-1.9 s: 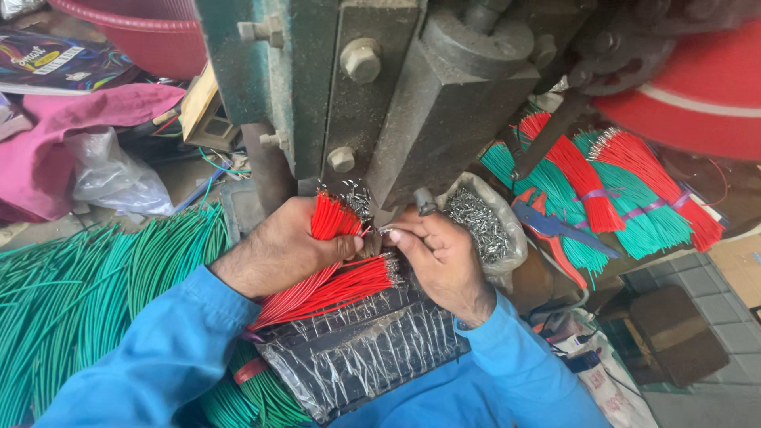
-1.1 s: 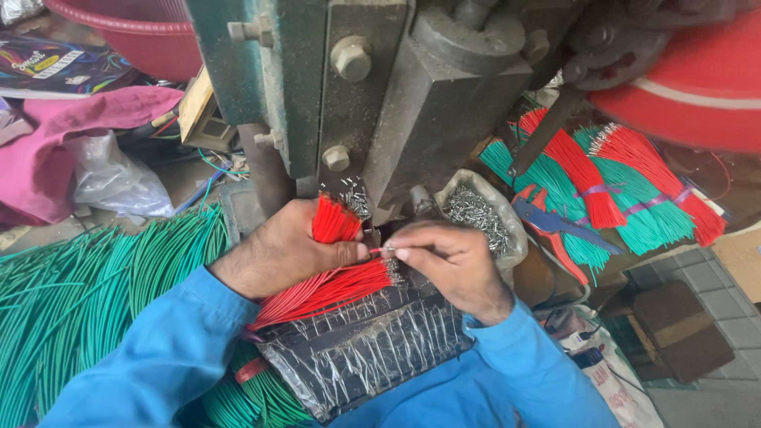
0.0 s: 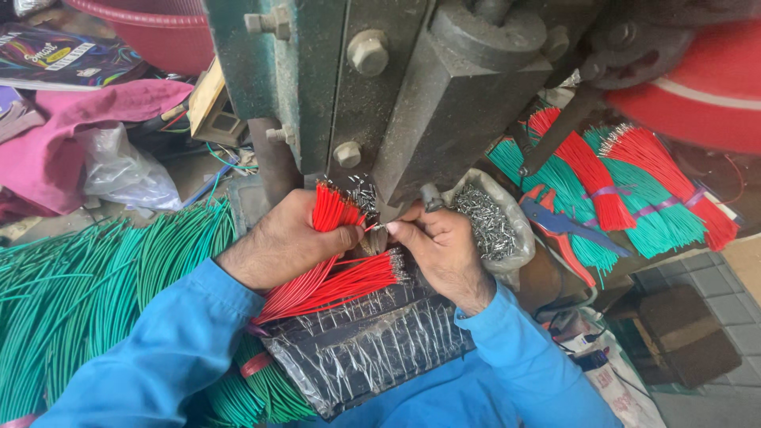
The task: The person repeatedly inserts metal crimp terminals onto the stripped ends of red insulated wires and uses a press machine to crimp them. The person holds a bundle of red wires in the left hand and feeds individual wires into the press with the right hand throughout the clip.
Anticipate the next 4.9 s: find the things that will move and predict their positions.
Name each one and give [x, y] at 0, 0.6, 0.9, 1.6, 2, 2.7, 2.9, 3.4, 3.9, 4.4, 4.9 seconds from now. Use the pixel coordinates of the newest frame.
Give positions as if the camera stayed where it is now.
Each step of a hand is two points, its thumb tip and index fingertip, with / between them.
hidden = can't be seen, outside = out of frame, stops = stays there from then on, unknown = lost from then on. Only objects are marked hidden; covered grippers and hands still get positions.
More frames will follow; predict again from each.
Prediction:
bundle of red wires: [332, 213] [340, 216] [345, 222] [346, 217] [350, 217] [342, 214] [340, 214] [332, 210] [336, 206] [336, 209] [341, 217]
handful of metal crimp terminals: hidden hidden hidden [493, 247] [438, 284] [437, 294] stops
left hand: [357, 237]/[363, 232] [367, 237]/[370, 233] [375, 253]/[371, 245] [374, 245]/[375, 246] [376, 242]/[375, 243] [365, 238]/[370, 232] [366, 242]/[371, 234] [355, 231]/[360, 227] [363, 223]/[362, 228] [369, 228]/[369, 233] [362, 242]/[368, 237]
right hand: [394, 227]/[389, 226] [402, 230]/[395, 228] [475, 219]/[472, 206] [494, 234]/[487, 227] [455, 276]/[446, 271] [432, 263]/[434, 254] [432, 251]/[436, 249] [397, 223]/[392, 220] [401, 230]/[395, 227] [407, 222]/[403, 214] [403, 231]/[404, 224]

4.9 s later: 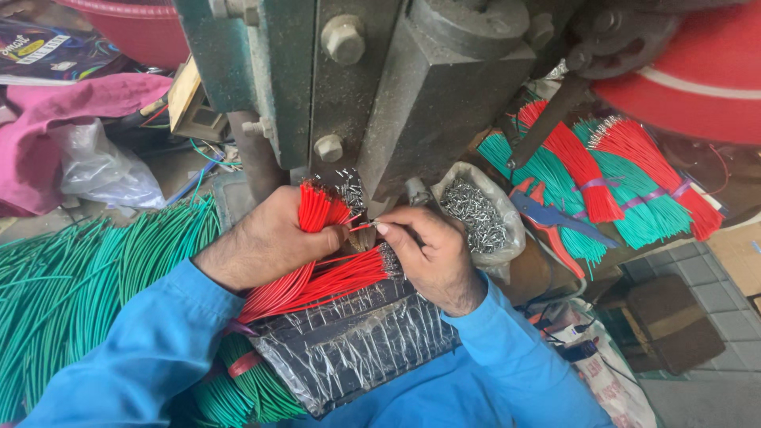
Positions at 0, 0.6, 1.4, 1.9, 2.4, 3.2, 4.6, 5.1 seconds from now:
bundle of red wires: [319, 213] [327, 213] [309, 225] [348, 207] [362, 200] [366, 205] [320, 211] [320, 212]
left hand: [341, 238]/[348, 233] [361, 232]/[361, 237] [338, 253]/[341, 248] [386, 230]/[390, 226] [411, 226]/[389, 232] [401, 229]/[400, 229] [353, 233]/[356, 232] [355, 234]/[357, 229]
right hand: [383, 226]/[384, 219] [389, 229]/[387, 221] [375, 236]/[373, 229] [414, 220]/[412, 213] [449, 206]/[448, 200] [469, 249]/[466, 237] [386, 224]/[381, 219] [426, 259]/[420, 247]

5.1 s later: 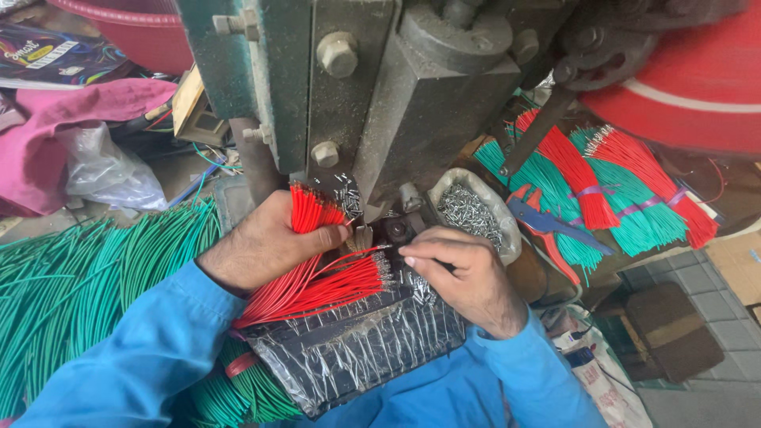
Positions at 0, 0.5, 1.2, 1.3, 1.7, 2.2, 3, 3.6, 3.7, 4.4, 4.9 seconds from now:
bundle of red wires: [312, 215] [316, 216] [312, 212] [316, 213] [313, 213] [336, 211] [311, 207] [324, 208] [325, 208] [323, 210] [311, 206]
left hand: [343, 237]/[347, 232] [352, 242]/[350, 233] [343, 234]/[348, 233] [345, 234]/[344, 236] [342, 237]/[345, 231] [367, 235]/[368, 230] [340, 228]/[343, 228] [354, 230]/[351, 229] [358, 231]/[353, 229] [354, 232]/[357, 227] [338, 226]/[344, 225]
right hand: [412, 261]/[406, 249] [417, 243]/[408, 230] [374, 228]/[370, 227] [377, 227]/[377, 229] [426, 252]/[416, 241] [442, 267]/[442, 258] [375, 225]/[371, 223] [382, 224]/[379, 225] [385, 228]/[381, 225] [420, 246]/[415, 240] [373, 225]/[367, 221]

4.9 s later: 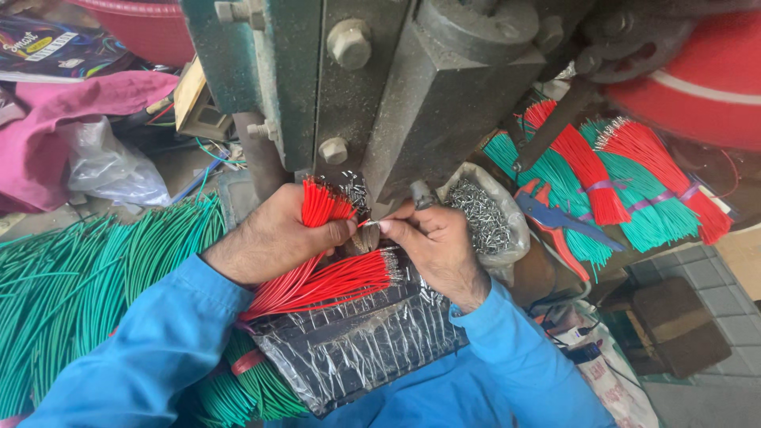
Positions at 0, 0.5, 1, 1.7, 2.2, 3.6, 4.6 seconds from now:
left hand: [352, 230]/[358, 227] [367, 242]/[361, 242] [356, 242]/[359, 234] [348, 233]/[355, 230] [367, 244]/[364, 241] [356, 230]/[358, 228] [350, 236]/[357, 229]
right hand: [387, 227]/[381, 222] [409, 246]/[400, 237] [419, 253]/[418, 246] [385, 225]/[381, 221] [404, 244]/[395, 231] [395, 228]/[393, 224] [414, 225]/[403, 217]

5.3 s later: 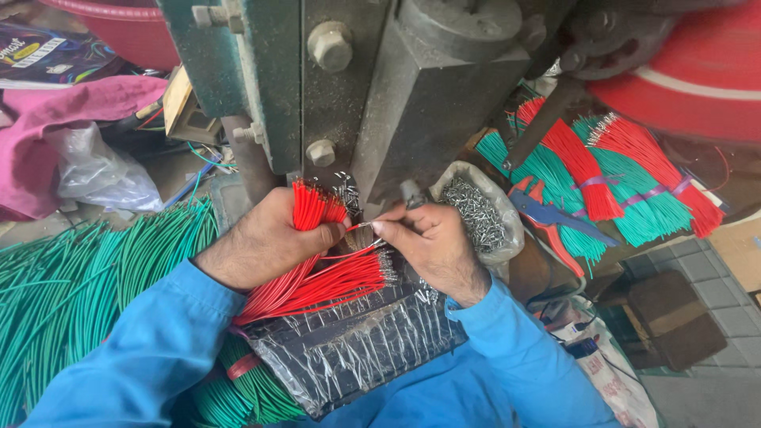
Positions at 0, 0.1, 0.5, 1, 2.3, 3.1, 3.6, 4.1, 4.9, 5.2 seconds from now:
left hand: [338, 233]/[344, 228] [344, 238]/[348, 231] [345, 239]/[351, 233] [336, 238]/[344, 231] [334, 235]/[341, 228] [334, 232]/[340, 227] [353, 251]/[350, 243] [333, 236]/[342, 230] [350, 257]/[347, 248] [336, 243]/[343, 236]
right hand: [380, 229]/[374, 223] [389, 242]/[380, 229] [425, 285]/[427, 271] [392, 226]/[382, 218] [382, 223]/[378, 216] [374, 224]/[368, 218] [379, 222]/[378, 219] [379, 224]/[376, 219] [405, 258]/[397, 249] [425, 286]/[425, 274]

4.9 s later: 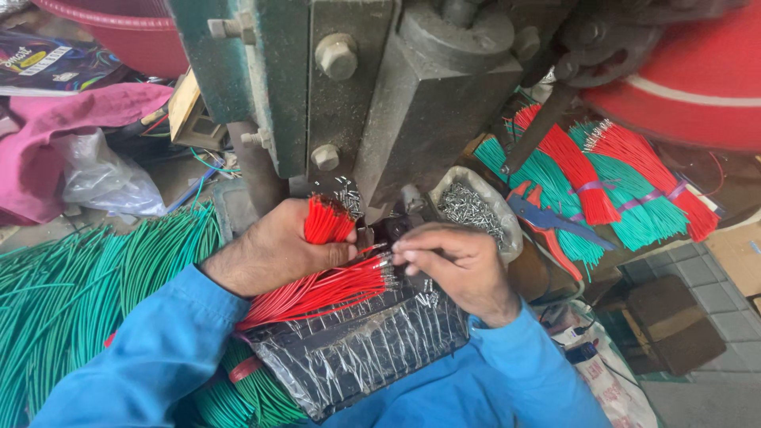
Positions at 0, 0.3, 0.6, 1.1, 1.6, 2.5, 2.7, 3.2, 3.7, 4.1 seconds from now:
bundle of red wires: [325, 225] [318, 220] [316, 219] [306, 215] stops
left hand: [357, 256]/[353, 248] [343, 243]/[349, 236] [351, 245]/[348, 241] [332, 236]/[335, 236] [343, 238]/[349, 234] [334, 238]/[336, 241] [334, 234]/[339, 232] [348, 241]/[341, 236] [348, 249]/[348, 242] [343, 245]/[340, 239]
right hand: [409, 257]/[401, 249] [427, 285]/[427, 273] [422, 251]/[418, 244] [372, 227]/[368, 222] [385, 239]/[379, 229] [380, 229]/[377, 221] [372, 227]/[368, 226] [392, 250]/[385, 240] [423, 294]/[430, 284] [420, 233]/[409, 224]

